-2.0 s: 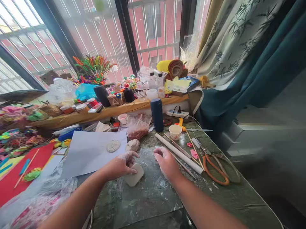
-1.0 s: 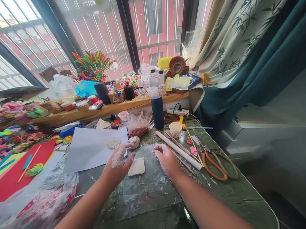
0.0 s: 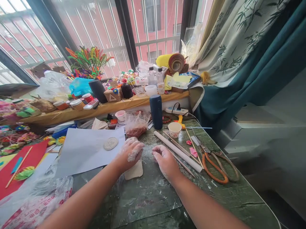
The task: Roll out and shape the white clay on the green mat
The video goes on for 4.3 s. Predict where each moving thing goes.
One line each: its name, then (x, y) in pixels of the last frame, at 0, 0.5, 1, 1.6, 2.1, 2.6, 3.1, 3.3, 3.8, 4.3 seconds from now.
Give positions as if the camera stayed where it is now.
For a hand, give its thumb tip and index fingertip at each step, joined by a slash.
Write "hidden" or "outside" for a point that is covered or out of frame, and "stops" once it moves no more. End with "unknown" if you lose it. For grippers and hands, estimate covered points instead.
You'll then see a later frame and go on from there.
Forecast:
flat square slab of white clay: (134, 170) (134, 168) (111, 141) (138, 161) (140, 162) (140, 162) (138, 160) (138, 160) (133, 152) (142, 156)
left hand: (141, 150)/(145, 149) (133, 177)/(138, 158) (116, 149)/(112, 147) (139, 142)/(141, 139) (148, 146)/(149, 145) (146, 142)/(148, 141) (136, 169)/(144, 153) (138, 168)/(143, 152) (133, 153)/(132, 151) (136, 159)/(136, 154)
right hand: (154, 152)/(152, 151) (154, 153)/(152, 151) (153, 153)/(151, 151) (154, 151)/(153, 149) (154, 151)/(152, 149) (154, 151)/(153, 149) (154, 152)/(152, 149) (154, 152)/(152, 150) (153, 153)/(152, 151) (165, 146)/(163, 143)

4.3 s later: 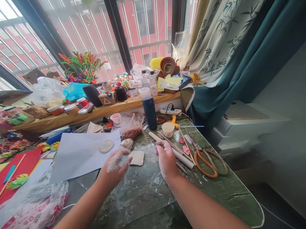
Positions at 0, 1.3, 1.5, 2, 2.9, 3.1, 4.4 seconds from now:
flat square slab of white clay: (137, 158) (137, 160) (137, 161) (139, 166) (142, 168) (142, 168) (140, 164)
left hand: (130, 161)/(130, 157) (138, 168)/(142, 154) (136, 168)/(139, 158) (133, 189)/(138, 179) (144, 143)/(145, 143) (147, 147)/(148, 147) (140, 174)/(140, 156)
right hand: (158, 147)/(157, 144) (153, 151)/(152, 148) (153, 151)/(152, 148) (154, 149)/(153, 147) (154, 149)/(154, 147) (154, 149)/(154, 147) (151, 152)/(150, 149)

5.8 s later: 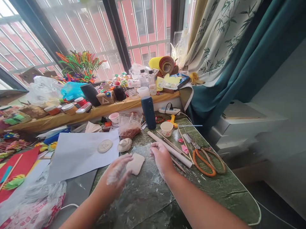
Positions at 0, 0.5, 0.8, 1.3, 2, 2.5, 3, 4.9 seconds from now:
flat square slab of white clay: (135, 164) (138, 163) (139, 162) (136, 164) (137, 169) (138, 172) (136, 170) (147, 157)
left hand: (131, 172)/(135, 161) (139, 172)/(139, 155) (140, 171)/(139, 152) (138, 169)/(136, 151) (126, 152)/(129, 151) (128, 154)/(130, 154) (129, 156)/(131, 153) (121, 147)/(128, 151)
right hand: (152, 148)/(151, 146) (151, 149)/(151, 144) (149, 155)/(148, 145) (139, 165)/(139, 151) unknown

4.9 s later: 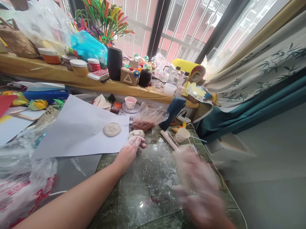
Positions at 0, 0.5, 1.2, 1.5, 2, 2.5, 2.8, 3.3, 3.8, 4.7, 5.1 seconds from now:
flat square slab of white clay: (184, 159) (145, 169) (145, 166) (147, 159) (154, 157) (188, 135) (157, 156) (157, 156) (158, 157) (155, 163) (153, 166)
left hand: (140, 137)/(144, 143) (141, 139)/(144, 144) (143, 141)/(146, 146) (144, 141)/(146, 146) (152, 153)/(150, 152) (145, 141)/(146, 145) stops
right hand: (165, 189)/(170, 165) (146, 189)/(144, 158) (149, 179)/(140, 171) (152, 166)/(147, 160) (154, 160)/(156, 151) (187, 162)/(192, 144) (164, 166)/(162, 154) (161, 170)/(152, 146) (157, 162)/(154, 149) unknown

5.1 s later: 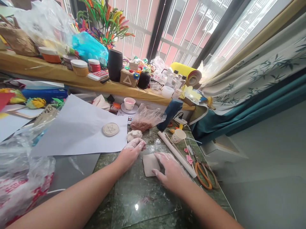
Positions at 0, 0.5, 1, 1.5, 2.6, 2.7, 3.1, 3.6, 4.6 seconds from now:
flat square slab of white clay: (151, 165) (149, 166) (150, 167) (150, 169) (183, 130) (196, 130) (150, 166) stops
right hand: (154, 171)/(154, 156) (149, 179)/(146, 154) (153, 183)/(147, 155) (152, 181)/(146, 158) (185, 141)/(184, 134) (191, 150)/(191, 143) (159, 177)/(155, 166) (150, 191)/(146, 173) (152, 178)/(149, 154)

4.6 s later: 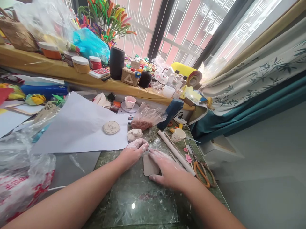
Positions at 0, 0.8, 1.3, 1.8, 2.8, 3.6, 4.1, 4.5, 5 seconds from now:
flat square slab of white clay: (151, 165) (151, 165) (149, 166) (150, 165) (155, 155) (226, 130) (151, 169) (149, 169) (148, 169)
left hand: (149, 144)/(147, 149) (148, 145)/(147, 149) (150, 150)/(150, 150) (150, 150)/(150, 151) (156, 153)/(150, 151) (148, 139)/(146, 145) stops
right hand: (152, 176)/(150, 153) (151, 184)/(148, 151) (151, 178)/(147, 162) (152, 176)/(147, 166) (160, 160)/(160, 146) (218, 142)/(224, 131) (157, 180)/(154, 160) (149, 184)/(144, 162) (149, 183)/(145, 162)

